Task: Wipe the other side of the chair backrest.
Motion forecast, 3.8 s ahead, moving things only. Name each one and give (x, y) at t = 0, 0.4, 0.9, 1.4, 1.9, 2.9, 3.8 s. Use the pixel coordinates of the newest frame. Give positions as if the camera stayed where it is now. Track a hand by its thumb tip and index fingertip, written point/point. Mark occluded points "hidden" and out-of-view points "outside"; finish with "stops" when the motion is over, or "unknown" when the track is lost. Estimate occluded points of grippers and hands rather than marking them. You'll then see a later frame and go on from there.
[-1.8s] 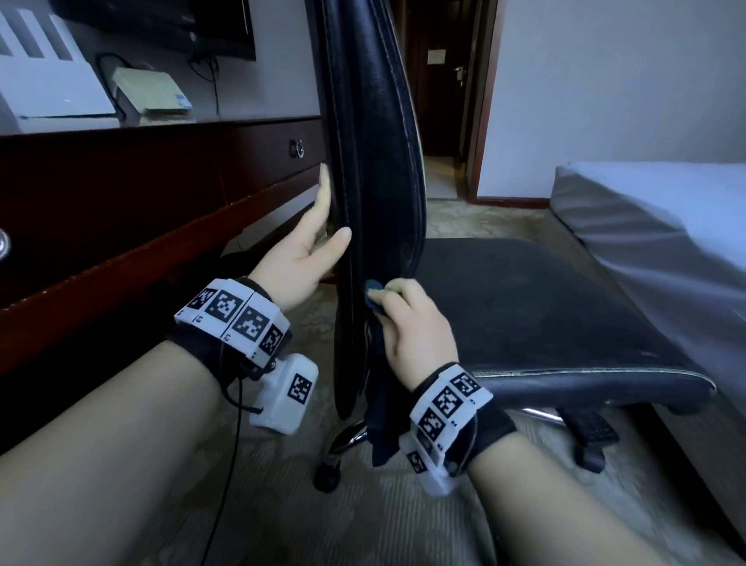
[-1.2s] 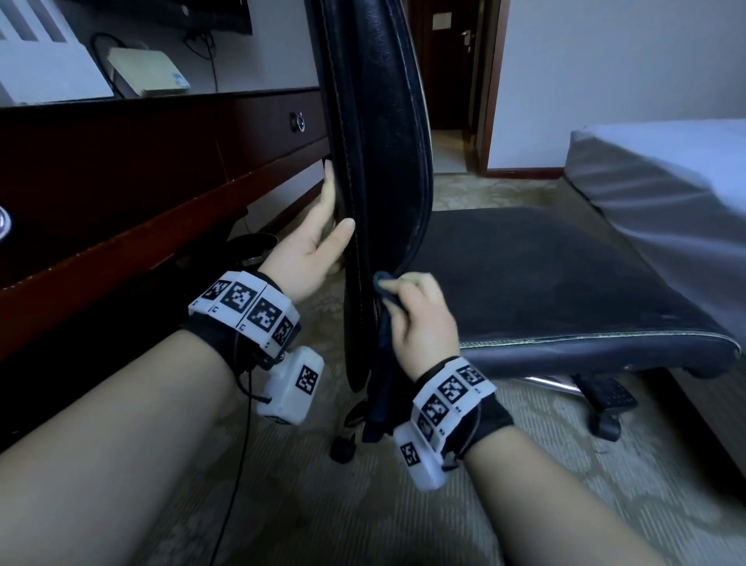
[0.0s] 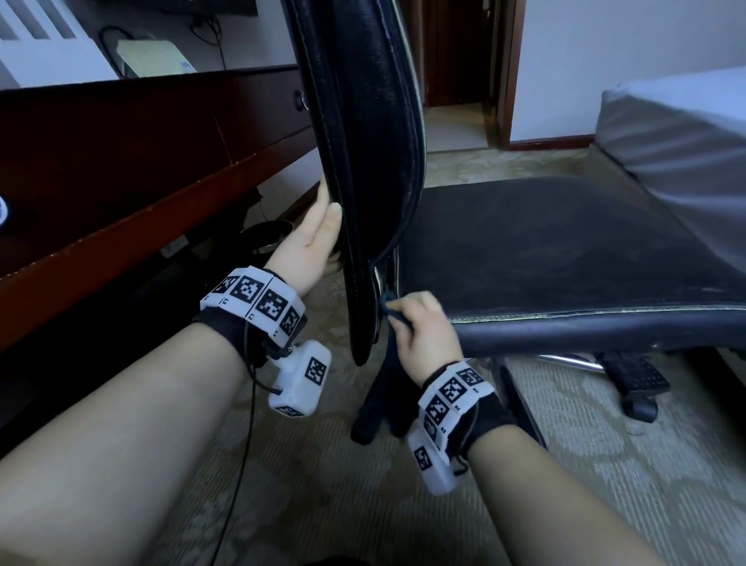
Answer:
dark blue cloth: (392, 379) (370, 324) (371, 310) (372, 341) (384, 335) (359, 366) (362, 336)
black leather office chair: (455, 228) (447, 229) (448, 236) (436, 236) (437, 258) (413, 268) (417, 269)
left hand: (340, 198)/(328, 165) (340, 199)/(325, 166) (335, 213)/(326, 187) (342, 262)/(331, 218) (342, 279)/(335, 251) (336, 296)/(323, 253) (333, 297)/(322, 253)
right hand: (395, 314)/(389, 307) (381, 291)/(381, 276) (384, 287)/(375, 272) (395, 282)/(391, 265) (383, 285)/(384, 266) (365, 323)/(360, 306) (372, 299)/(369, 283)

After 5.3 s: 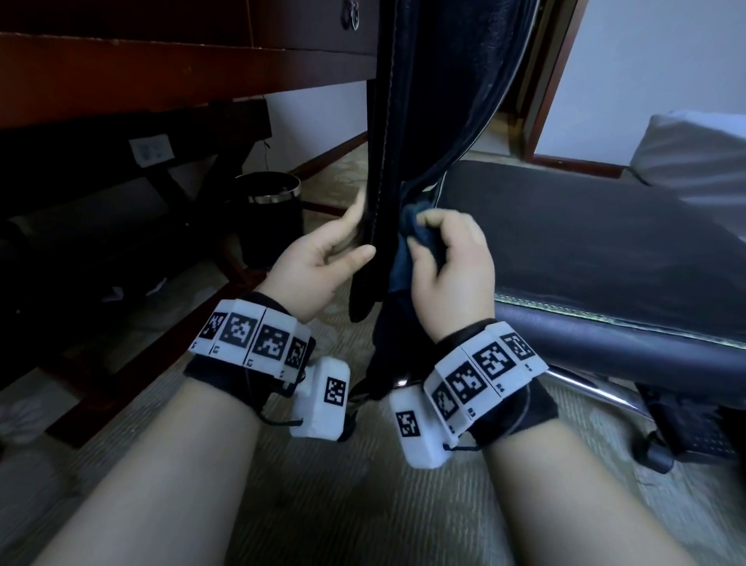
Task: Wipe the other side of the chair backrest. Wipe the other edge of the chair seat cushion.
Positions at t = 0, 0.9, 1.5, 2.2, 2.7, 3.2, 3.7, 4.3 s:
dark blue cloth: (400, 303) (380, 307) (386, 313) (381, 305) (513, 349) (420, 362) (469, 363) (570, 392)
black leather office chair: (501, 222) (493, 221) (489, 229) (487, 223) (513, 218) (497, 218) (501, 222) (512, 235)
left hand: (367, 252)/(368, 187) (363, 251)/(362, 187) (367, 249)/(362, 186) (358, 244)/(359, 199) (377, 241)/(362, 190) (373, 243)/(358, 185) (371, 243)/(357, 184) (485, 328)/(481, 274)
right hand: (419, 241)/(414, 224) (398, 257)/(393, 232) (395, 253)/(389, 233) (389, 262)/(383, 244) (524, 267)/(517, 246) (454, 292)/(439, 259) (479, 301)/(472, 283) (601, 313)/(589, 297)

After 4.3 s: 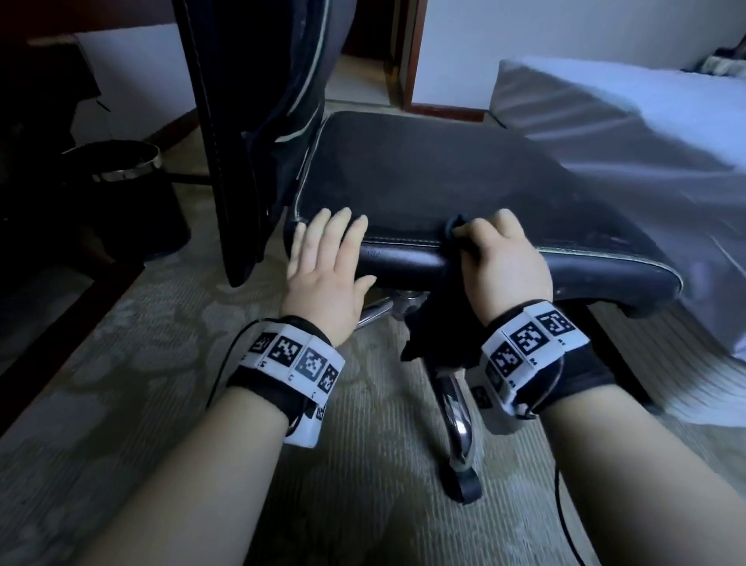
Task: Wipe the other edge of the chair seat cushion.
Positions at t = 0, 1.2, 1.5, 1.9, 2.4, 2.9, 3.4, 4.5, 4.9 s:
dark blue cloth: (445, 313) (504, 330) (498, 338) (558, 330) (514, 339) (551, 332) (548, 339) (744, 374) (609, 361)
black leather office chair: (379, 181) (380, 184) (383, 185) (372, 162) (385, 177) (403, 172) (402, 173) (423, 176) (440, 174)
left hand: (370, 274)/(359, 223) (385, 279)/(387, 224) (385, 286)/(396, 224) (462, 244)/(468, 196) (490, 255)/(493, 208) (492, 242)/(495, 213) (461, 239)/(473, 214) (518, 243)/(521, 213) (522, 245)/(512, 215)
right hand: (458, 241)/(450, 229) (506, 243)/(495, 228) (539, 253)/(528, 239) (569, 238)/(561, 231) (571, 251)/(558, 240) (603, 256)/(590, 246) (602, 253)/(585, 241) (630, 273)/(620, 256) (678, 295)/(673, 285)

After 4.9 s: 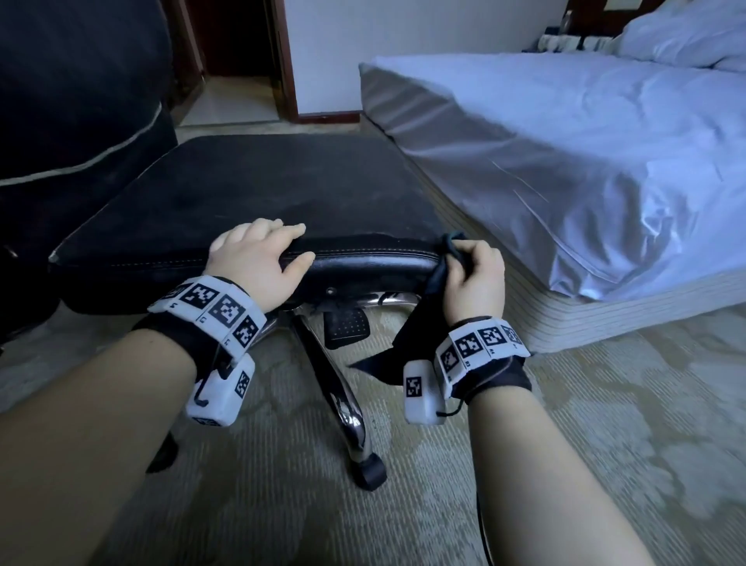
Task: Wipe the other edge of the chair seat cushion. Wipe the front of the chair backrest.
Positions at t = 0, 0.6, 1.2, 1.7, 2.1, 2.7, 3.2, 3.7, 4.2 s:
dark blue cloth: (420, 327) (441, 306) (449, 306) (427, 331) (481, 314) (437, 316) (314, 274) (154, 194) outside
black leather office chair: (204, 198) (276, 211) (273, 206) (281, 204) (271, 204) (237, 199) (155, 175) (38, 132) outside
left hand: (307, 246)/(302, 218) (410, 255)/(423, 219) (419, 248)/(429, 214) (418, 246)/(428, 214) (417, 249)/(427, 216) (403, 256)/(404, 200) (235, 264)/(232, 217) outside outside
right hand: (453, 256)/(451, 248) (461, 266)/(461, 261) (478, 260)/(477, 260) (469, 281)/(472, 281) (515, 267)/(518, 264) (458, 241)/(459, 236) (308, 208)/(307, 194) (136, 138)/(122, 104) outside

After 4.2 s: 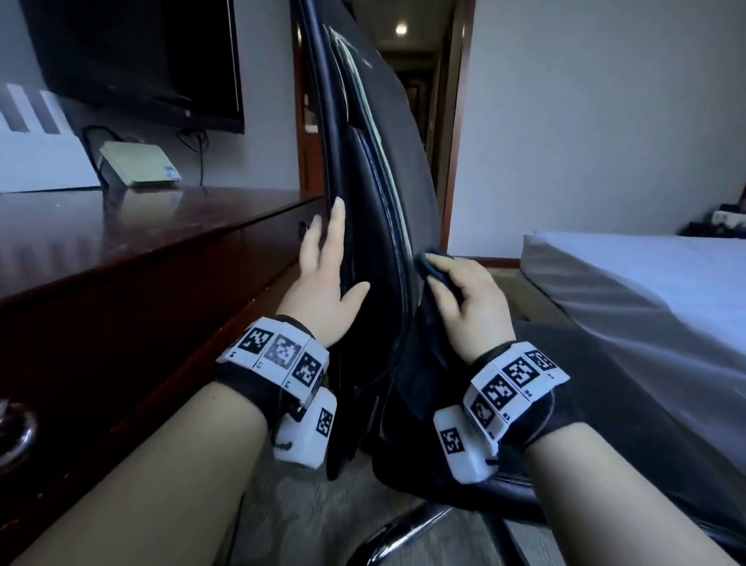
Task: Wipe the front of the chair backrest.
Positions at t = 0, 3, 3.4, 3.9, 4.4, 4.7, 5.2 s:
dark blue cloth: (427, 350) (371, 221) (379, 239) (398, 236) (395, 210) (416, 271) (404, 258)
black leather office chair: (414, 362) (410, 300) (413, 306) (420, 305) (417, 299) (422, 303) (430, 308)
left hand: (367, 282)/(335, 203) (346, 174)/(307, 81) (346, 176)/(306, 81) (355, 177)/(315, 76) (340, 167)/(304, 77) (339, 166)/(297, 80) (348, 196)/(314, 95)
right hand: (430, 279)/(423, 254) (346, 92)/(314, 55) (356, 122)/(331, 86) (375, 138)/(332, 102) (375, 84)/(345, 48) (396, 186)/(367, 159) (387, 181)/(367, 156)

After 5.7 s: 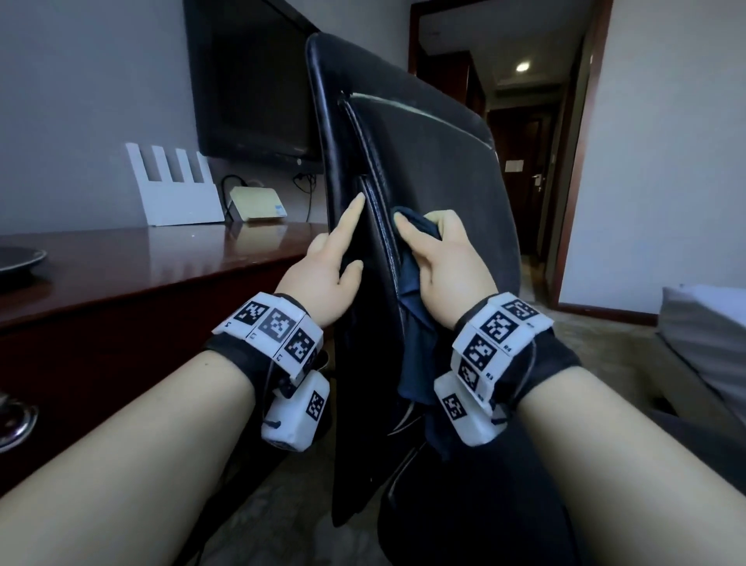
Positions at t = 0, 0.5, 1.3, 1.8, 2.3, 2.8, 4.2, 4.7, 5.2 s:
dark blue cloth: (420, 333) (419, 329) (417, 416) (410, 426) (407, 414) (399, 445) (368, 481) (383, 484) (477, 431)
black leather office chair: (449, 373) (449, 389) (489, 390) (496, 386) (494, 393) (486, 400) (471, 417) (484, 419) (484, 390)
left hand: (362, 258)/(365, 186) (360, 281)/(364, 212) (364, 320)/(361, 249) (360, 332)/(359, 257) (362, 343)/(359, 276) (356, 359)/(359, 295) (355, 387)/(358, 322) (356, 384)/(359, 321) (355, 377)/(359, 318)
right hand: (413, 242)/(396, 216) (416, 259)/(397, 225) (429, 345)/(412, 310) (426, 370)/(410, 333) (422, 364)/(409, 326) (417, 391)/(407, 352) (387, 442)/(384, 407) (397, 442)/(415, 406) (484, 376)/(488, 337)

